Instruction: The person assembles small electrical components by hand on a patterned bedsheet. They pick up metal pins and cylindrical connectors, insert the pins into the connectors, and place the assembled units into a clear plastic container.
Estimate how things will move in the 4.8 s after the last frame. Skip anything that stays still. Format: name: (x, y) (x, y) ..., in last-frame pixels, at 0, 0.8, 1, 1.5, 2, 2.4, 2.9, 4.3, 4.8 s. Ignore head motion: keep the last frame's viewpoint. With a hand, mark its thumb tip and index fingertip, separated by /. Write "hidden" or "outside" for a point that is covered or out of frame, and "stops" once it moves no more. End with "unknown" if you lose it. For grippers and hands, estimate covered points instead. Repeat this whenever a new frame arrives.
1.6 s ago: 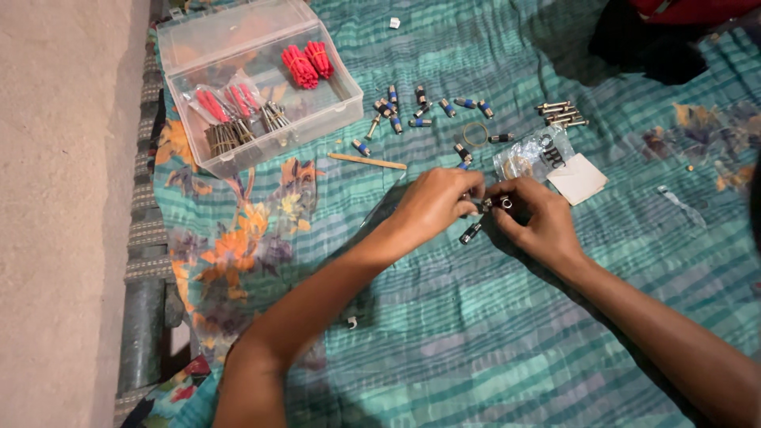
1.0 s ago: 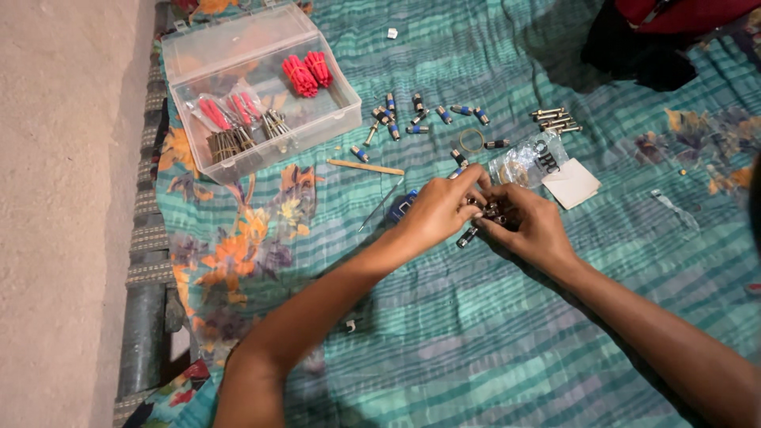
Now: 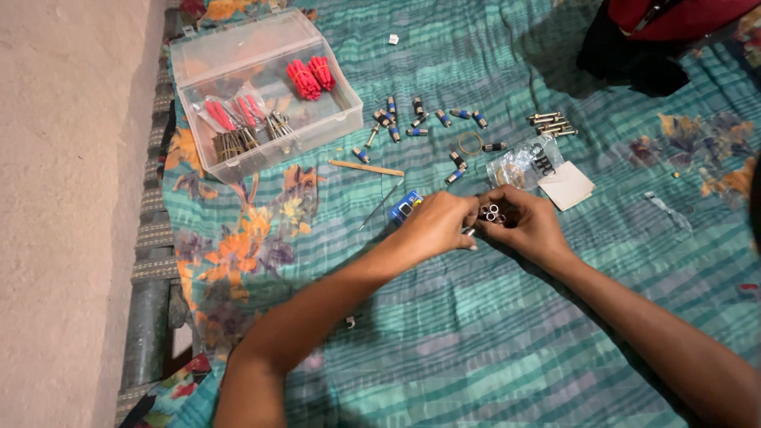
black connector: (458, 160) (458, 160) (458, 160) (466, 167) (472, 178) hidden hidden hidden hidden
left hand: (473, 244)/(466, 222) (470, 212)/(471, 186) (469, 216)/(466, 186) (454, 167)/(458, 155) (465, 188)/(463, 176) (469, 216)/(469, 207) (466, 214)/(466, 208) (464, 210)/(468, 198) (465, 221)/(467, 203)

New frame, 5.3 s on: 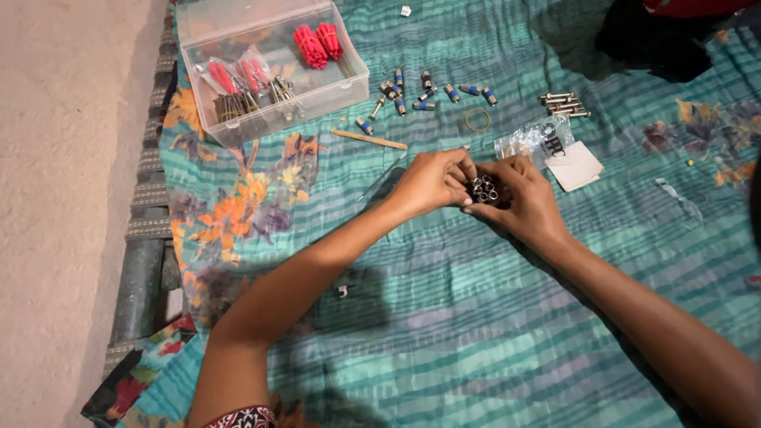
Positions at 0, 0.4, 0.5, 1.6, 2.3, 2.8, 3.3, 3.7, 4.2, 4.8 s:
left hand: (467, 197)/(469, 178) (471, 197)/(472, 175) (472, 195)/(471, 174) (469, 196)/(477, 177) (469, 195)/(474, 179) (469, 194)/(476, 178) (474, 190)/(471, 168) (475, 193)/(463, 161) (476, 163)/(459, 154) (476, 123)/(477, 117)

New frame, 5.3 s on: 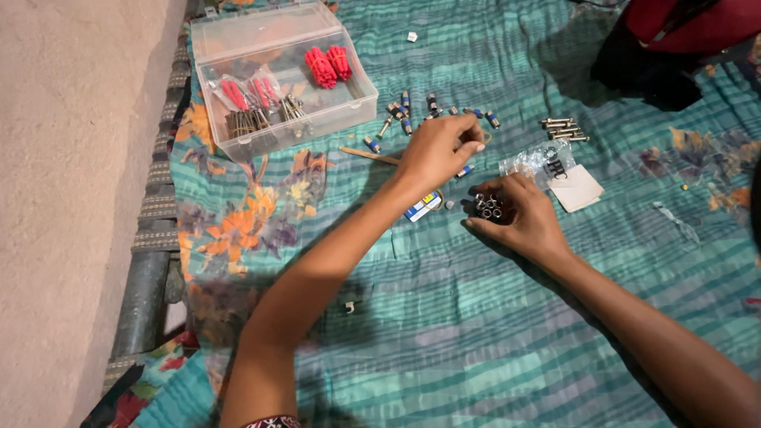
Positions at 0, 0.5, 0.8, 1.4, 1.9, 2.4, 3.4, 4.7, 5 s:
yellow rubber band: (485, 140) (495, 145) (525, 167) (537, 175) (549, 182) (550, 195) (486, 214) hidden hidden
left hand: (482, 146)/(476, 139) (491, 152)/(484, 144) (518, 162)/(518, 164) (532, 182)/(551, 168) (537, 175)/(552, 162) (519, 202)/(523, 202) (465, 220)/(465, 206) (482, 216)/(477, 201) (481, 211)/(474, 205)
right hand: (469, 225)/(481, 192) (496, 199)/(508, 163) (522, 179)/(520, 166) (609, 164)/(592, 128) (555, 184)/(532, 170) (540, 203)/(539, 180) (505, 224)/(491, 184) (489, 224)/(491, 202) (488, 224)/(490, 203)

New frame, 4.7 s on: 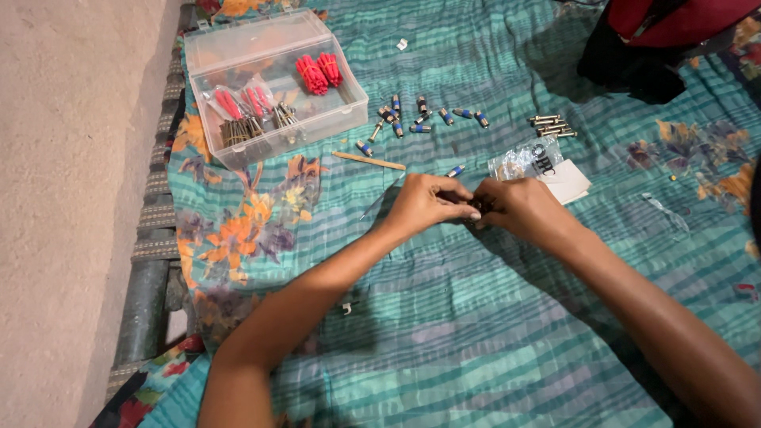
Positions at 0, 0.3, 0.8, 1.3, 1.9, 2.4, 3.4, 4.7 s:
bundle of black connectors: (478, 208) (477, 208) (477, 210) (476, 207) (474, 206) (470, 204) (468, 202) (471, 188)
left hand: (473, 212)/(468, 198) (472, 208)/(465, 202) (473, 205)/(471, 196) (475, 205)/(467, 196) (470, 211)/(470, 198) (469, 218)/(468, 191) (467, 221)/(467, 194) (393, 117)/(387, 108)
right hand: (480, 220)/(481, 198) (480, 221)/(481, 199) (480, 221)/(480, 196) (479, 222)/(484, 197) (482, 221)/(484, 193) (479, 221)/(477, 191) (477, 225)/(464, 189) (482, 191)/(468, 170)

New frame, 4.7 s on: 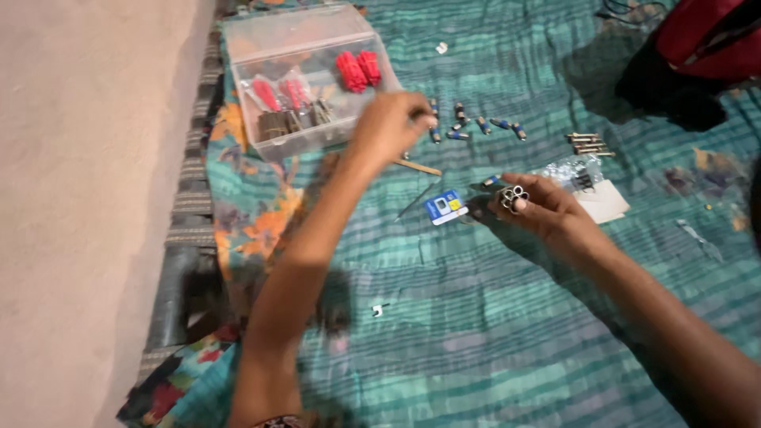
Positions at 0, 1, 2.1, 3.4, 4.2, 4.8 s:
bundle of black connectors: (512, 199) (358, 133) (350, 122) stops
bundle of black and blue connectors: hidden hidden hidden (471, 107) (474, 111) (523, 188)
black connector: hidden hidden hidden (433, 109) (456, 121) hidden
left hand: (436, 121)/(430, 112) (322, 145)/(325, 130) (434, 107)/(435, 105) (429, 121)/(429, 104) (453, 135)/(452, 116) (514, 199)/(513, 178)
right hand: (521, 201)/(506, 179) (369, 131)/(364, 127) (480, 113)/(473, 106) (460, 114)/(465, 105) (477, 117)/(469, 103) (526, 207)/(527, 191)

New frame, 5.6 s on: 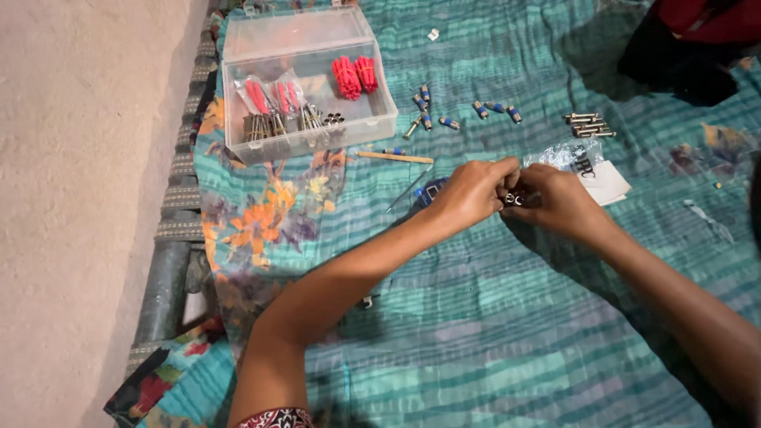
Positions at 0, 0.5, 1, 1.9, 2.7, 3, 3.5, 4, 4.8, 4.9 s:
bundle of black and blue connectors: (512, 197) (504, 196) (511, 195) (510, 190) (507, 193) (510, 190) (510, 193) (504, 196) (500, 186) (503, 187)
blue connector: (395, 151) (395, 151) (395, 151) (395, 151) (465, 169) (494, 176) hidden hidden hidden hidden
blue connector: (448, 122) (448, 122) (448, 122) (448, 122) (448, 122) (448, 122) (448, 122) (455, 136) (495, 180) (496, 181)
left hand: (501, 203)/(505, 179) (491, 197)/(501, 174) (500, 186)/(490, 172) (496, 186)/(494, 169) (404, 137)/(408, 138) (491, 189)/(490, 174) (491, 192)/(490, 185) (446, 134)/(455, 131) (483, 189)/(488, 175) (488, 190)/(489, 174)
right hand: (509, 211)/(512, 185) (502, 210)/(508, 187) (502, 205)/(503, 189) (496, 196)/(505, 177) (496, 202)/(499, 187) (497, 200)/(504, 182) (494, 202)/(500, 183) (490, 206)/(495, 186) (491, 200)/(503, 181) (491, 200)/(505, 180)

